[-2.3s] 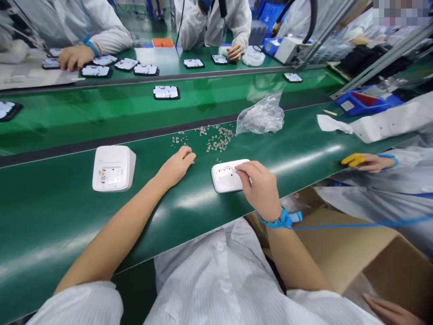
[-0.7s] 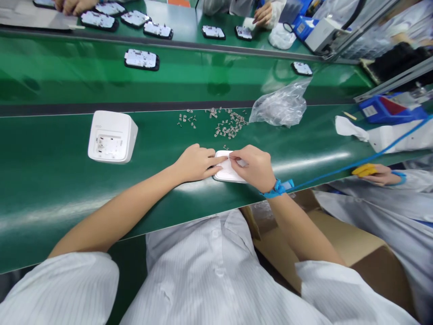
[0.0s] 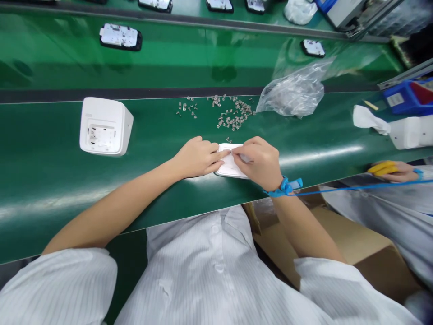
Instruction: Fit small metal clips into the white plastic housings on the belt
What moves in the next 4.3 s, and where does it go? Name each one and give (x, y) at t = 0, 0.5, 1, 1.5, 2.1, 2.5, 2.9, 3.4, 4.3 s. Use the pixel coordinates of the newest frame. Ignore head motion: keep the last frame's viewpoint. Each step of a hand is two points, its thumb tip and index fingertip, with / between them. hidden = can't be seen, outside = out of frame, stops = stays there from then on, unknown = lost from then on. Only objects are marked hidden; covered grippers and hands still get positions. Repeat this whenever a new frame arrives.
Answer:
white plastic housing: (231, 161) (233, 162) (233, 162) (236, 161) (190, 181) (168, 149) (145, 132) (90, 150) outside
white plastic housing: (106, 127) (106, 127) (106, 127) (106, 127) (106, 127) (106, 127) (90, 127) (32, 156) outside
left hand: (223, 162)/(228, 152) (223, 163)/(227, 155) (226, 164)/(226, 158) (227, 174)/(220, 167) (178, 179)/(166, 187) (158, 148)/(150, 160) (129, 130)/(115, 138) (73, 159)/(50, 170) (179, 124)/(190, 117)
right hand: (237, 152)/(232, 155) (239, 151)/(233, 149) (233, 154)/(235, 140) (230, 152)/(237, 139) (238, 148)/(239, 147) (237, 150)/(237, 152) (237, 150)/(238, 154) (236, 151)/(237, 154) (221, 138)/(215, 140)

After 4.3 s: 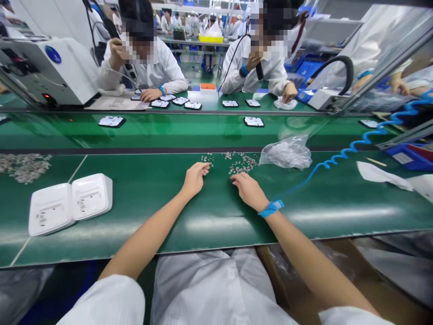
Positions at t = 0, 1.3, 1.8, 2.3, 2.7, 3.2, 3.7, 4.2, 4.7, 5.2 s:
left hand: (203, 169)/(211, 165) (212, 176)/(215, 176) (213, 177)/(214, 176) (212, 177)/(213, 177) stops
right hand: (234, 181)/(230, 182) (215, 178)/(216, 178) stops

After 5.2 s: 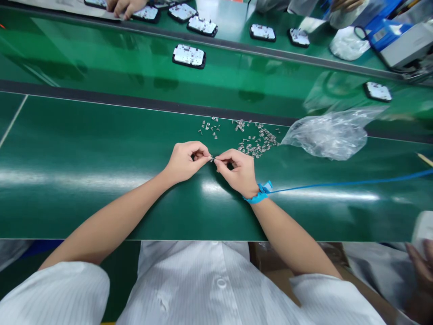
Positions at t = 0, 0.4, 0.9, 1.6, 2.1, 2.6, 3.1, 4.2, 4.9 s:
left hand: (211, 157)/(208, 159) (210, 157)/(209, 161) (210, 156)/(205, 156) (211, 158)/(206, 159) (209, 158)/(206, 161) (210, 158)/(205, 160) (209, 158)/(205, 161) (211, 158)/(205, 160) (214, 163)/(218, 158)

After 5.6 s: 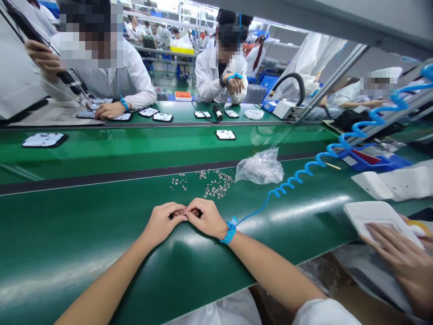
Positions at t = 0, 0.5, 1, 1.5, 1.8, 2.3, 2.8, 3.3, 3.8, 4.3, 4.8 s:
left hand: (187, 214)/(187, 213) (185, 214)/(186, 212) (185, 214)/(186, 212) (186, 213)/(187, 211) (185, 211)/(185, 209) (185, 211)/(186, 209) (186, 212)/(186, 209) (186, 212)/(186, 209) (181, 209)/(185, 203) (186, 212)/(185, 211) (180, 208)/(181, 210)
right hand: (186, 213)/(187, 216) (187, 212)/(186, 217) (187, 212)/(187, 216) (188, 212)/(188, 216) (188, 211)/(188, 215) (188, 211)/(188, 215) (189, 210)/(189, 212) (186, 210)/(186, 213) (189, 207)/(186, 209) (189, 208)/(190, 211) (191, 204)/(188, 208)

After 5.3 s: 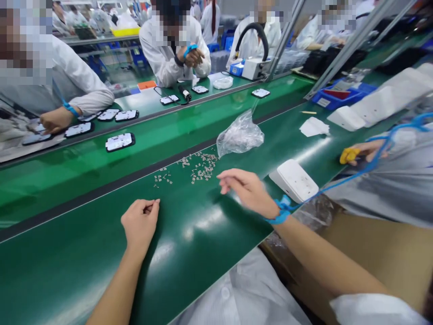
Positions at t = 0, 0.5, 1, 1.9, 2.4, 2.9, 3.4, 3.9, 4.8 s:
white plastic housing: (294, 181) (294, 181) (236, 208) (220, 221) (216, 223) (212, 220) stops
left hand: (157, 200)/(156, 207) (145, 199)/(138, 205) (234, 237)/(227, 220) (231, 235)/(219, 229) (233, 238)/(220, 231) (235, 239)/(219, 229) (233, 237)/(219, 231) (233, 237)/(222, 231) (230, 234)/(222, 231)
right hand: (226, 178)/(219, 179) (302, 184)/(298, 186) (237, 194)/(232, 197) (226, 198)/(225, 203) (221, 203)/(219, 209) (213, 208)/(211, 212) (214, 210)/(212, 214) stops

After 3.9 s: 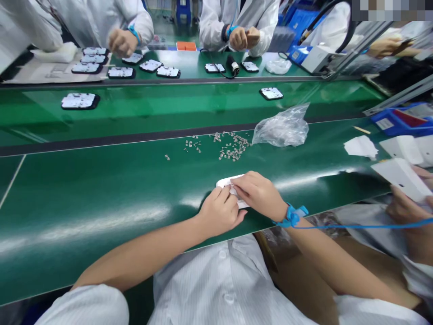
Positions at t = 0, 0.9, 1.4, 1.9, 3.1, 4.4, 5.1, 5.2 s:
white plastic housing: (233, 191) (233, 193) (234, 193) (235, 204) (53, 217) stops
left hand: (245, 212)/(235, 205) (243, 209)/(234, 204) (240, 208)/(233, 203) (232, 215)/(225, 210) (163, 160)/(168, 153) (185, 161)/(188, 165) (218, 176)/(208, 174) (216, 176)/(209, 175)
right hand: (236, 186)/(231, 185) (239, 185)/(232, 185) (233, 184)/(231, 176) (236, 183)/(242, 173) (231, 152)/(229, 142) (245, 148)/(243, 147) (222, 180)/(217, 176) (225, 176)/(217, 172)

